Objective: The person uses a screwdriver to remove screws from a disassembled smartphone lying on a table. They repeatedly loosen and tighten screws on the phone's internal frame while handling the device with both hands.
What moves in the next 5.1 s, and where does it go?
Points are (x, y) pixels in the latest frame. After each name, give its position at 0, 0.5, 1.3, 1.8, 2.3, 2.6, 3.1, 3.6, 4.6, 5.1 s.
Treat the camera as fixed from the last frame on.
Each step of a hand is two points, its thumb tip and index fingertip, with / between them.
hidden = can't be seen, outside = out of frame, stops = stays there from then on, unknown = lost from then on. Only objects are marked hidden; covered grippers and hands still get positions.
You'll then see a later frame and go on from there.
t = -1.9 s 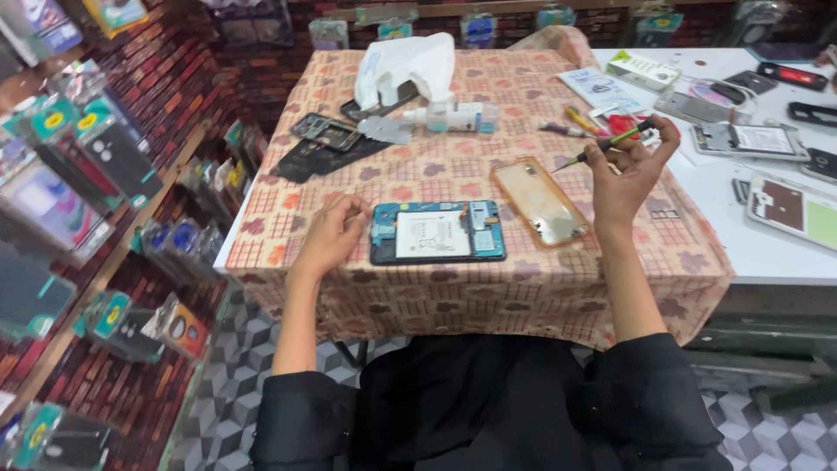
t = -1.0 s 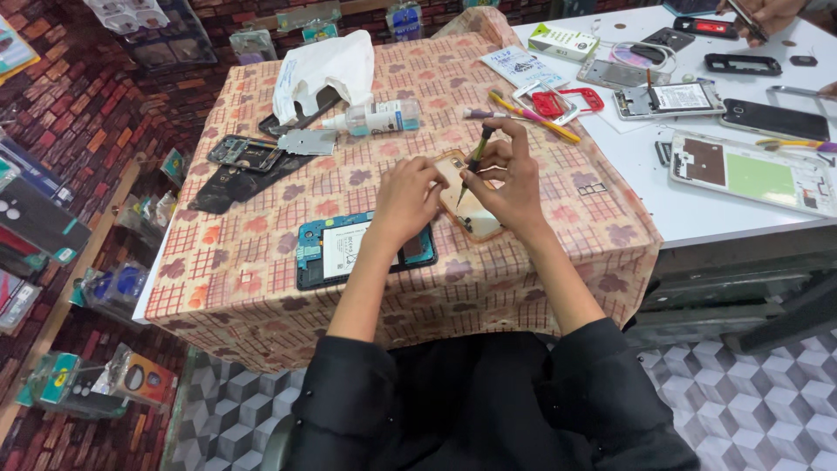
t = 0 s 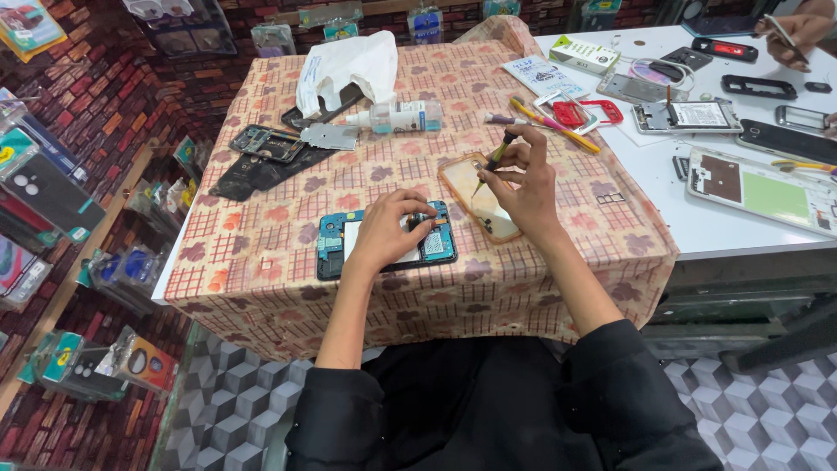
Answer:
green and black precision screwdriver: (493, 162) (493, 162) (489, 163) (463, 163) (461, 166) (460, 167) (461, 168) (461, 168) (439, 164) (445, 164)
right hand: (482, 171)/(510, 130) (482, 171)/(511, 129) (477, 176)/(517, 128) (450, 173)/(483, 127) (449, 177)/(479, 130) (448, 178)/(475, 131) (450, 178)/(480, 131) (450, 178)/(476, 132) (437, 176)/(444, 131) (437, 180)/(451, 128)

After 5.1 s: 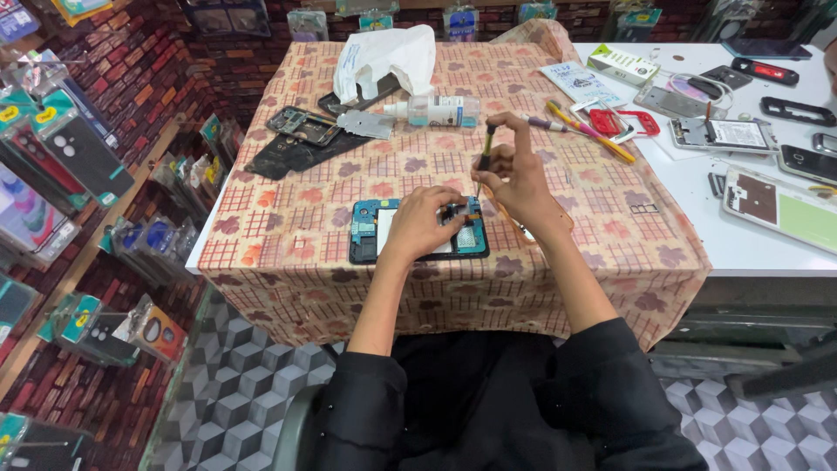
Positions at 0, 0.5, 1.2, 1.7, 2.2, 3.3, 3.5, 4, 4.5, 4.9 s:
green and black precision screwdriver: (484, 161) (505, 163) (545, 179) (548, 179) (529, 188) (517, 199) (513, 201) (487, 198) (489, 190) (487, 198)
right hand: (475, 176)/(495, 125) (493, 172)/(530, 126) (532, 188)/(577, 144) (537, 187)/(585, 144) (516, 198)/(566, 154) (502, 213)/(548, 169) (499, 213)/(543, 169) (486, 213)/(497, 169) (480, 208)/(498, 162) (483, 217)/(496, 170)

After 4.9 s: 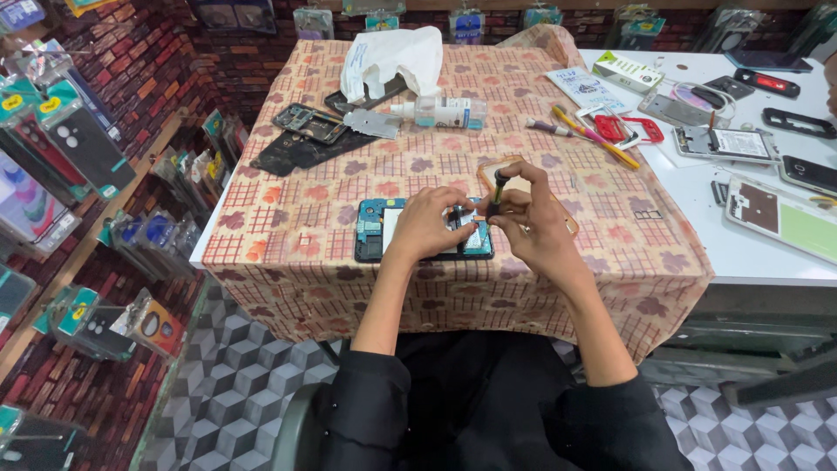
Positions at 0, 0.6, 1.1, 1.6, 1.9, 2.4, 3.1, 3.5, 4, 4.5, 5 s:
green and black precision screwdriver: (496, 200) (507, 216) (549, 195) (570, 193) (575, 190) (562, 194) (564, 192) (541, 179) (429, 178) (384, 196) (386, 197)
left hand: (473, 230)/(467, 212) (472, 230)/(469, 213) (473, 230)/(468, 215) (475, 231)/(469, 213) (474, 230)/(469, 213) (475, 230)/(470, 213) (400, 217)/(401, 207) (355, 233)/(355, 215) (346, 228)/(357, 216) (352, 229)/(356, 218) (353, 229)/(355, 218)
right hand: (491, 219)/(506, 173) (518, 226)/(525, 184) (549, 193)/(583, 148) (559, 194)/(625, 155) (561, 192)/(625, 155) (550, 199)/(596, 156) (549, 196)/(598, 159) (528, 182)/(590, 141) (416, 182)/(459, 132) (373, 202)/(402, 152) (376, 203)/(404, 152)

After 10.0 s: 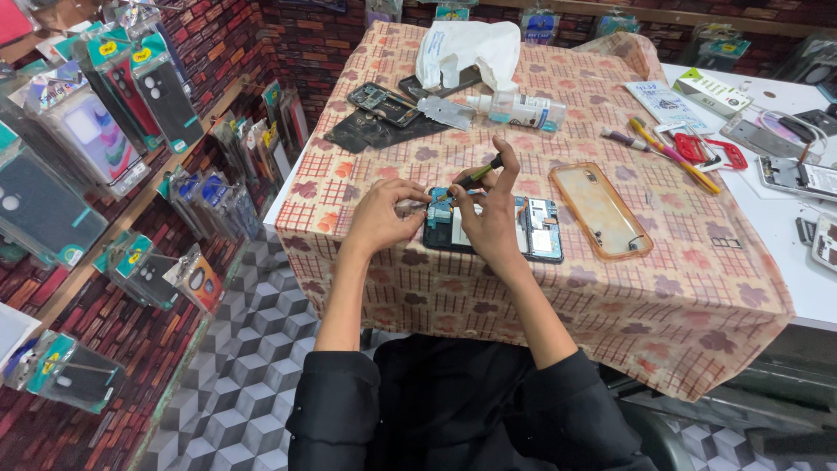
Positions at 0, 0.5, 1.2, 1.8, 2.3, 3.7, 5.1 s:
green and black precision screwdriver: (467, 182) (468, 181) (468, 182) (452, 171) (443, 172) (438, 178) (612, 160)
left hand: (422, 216)/(425, 202) (422, 216)/(425, 201) (422, 216)/(425, 202) (420, 217)/(426, 202) (421, 218)/(426, 202) (421, 217)/(425, 202) (477, 209)/(478, 186)
right hand: (458, 187)/(497, 141) (458, 186)/(499, 140) (458, 187)/(497, 141) (450, 178)/(464, 125) (443, 156)/(466, 133) (442, 193)/(448, 147) (595, 174)/(657, 127)

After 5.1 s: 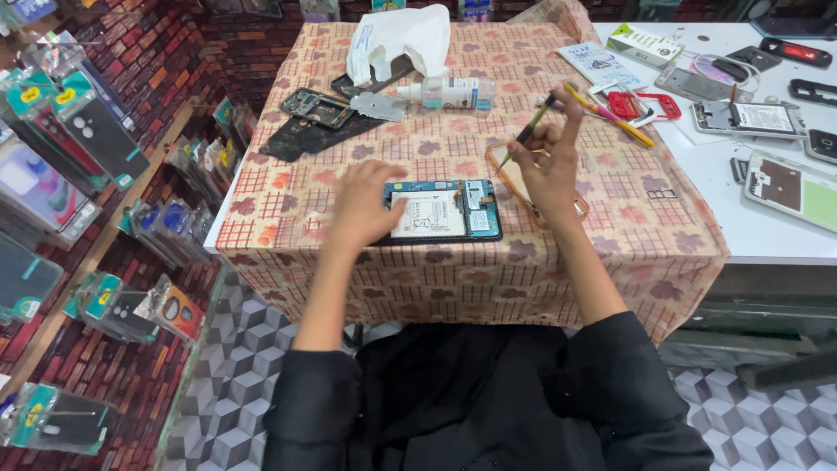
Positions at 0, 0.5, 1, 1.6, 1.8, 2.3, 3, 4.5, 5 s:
green and black precision screwdriver: (526, 132) (507, 146) (507, 145) (505, 151) (502, 153) (502, 153) (505, 150) (551, 134) (564, 135)
left hand: (405, 201)/(403, 177) (478, 182)/(483, 177) (479, 185)/(483, 182) (484, 186)/(482, 183) (485, 189)/(480, 181) (461, 180)/(483, 163) (472, 182)/(485, 166) (477, 179)/(481, 166) (515, 173)/(509, 164)
right hand: (514, 148)/(559, 92) (500, 160)/(531, 104) (499, 160)/(531, 103) (501, 162)/(524, 118) (498, 166)/(517, 122) (499, 161)/(523, 115) (502, 160)/(528, 113) (536, 138)/(587, 109) (552, 134)/(608, 109)

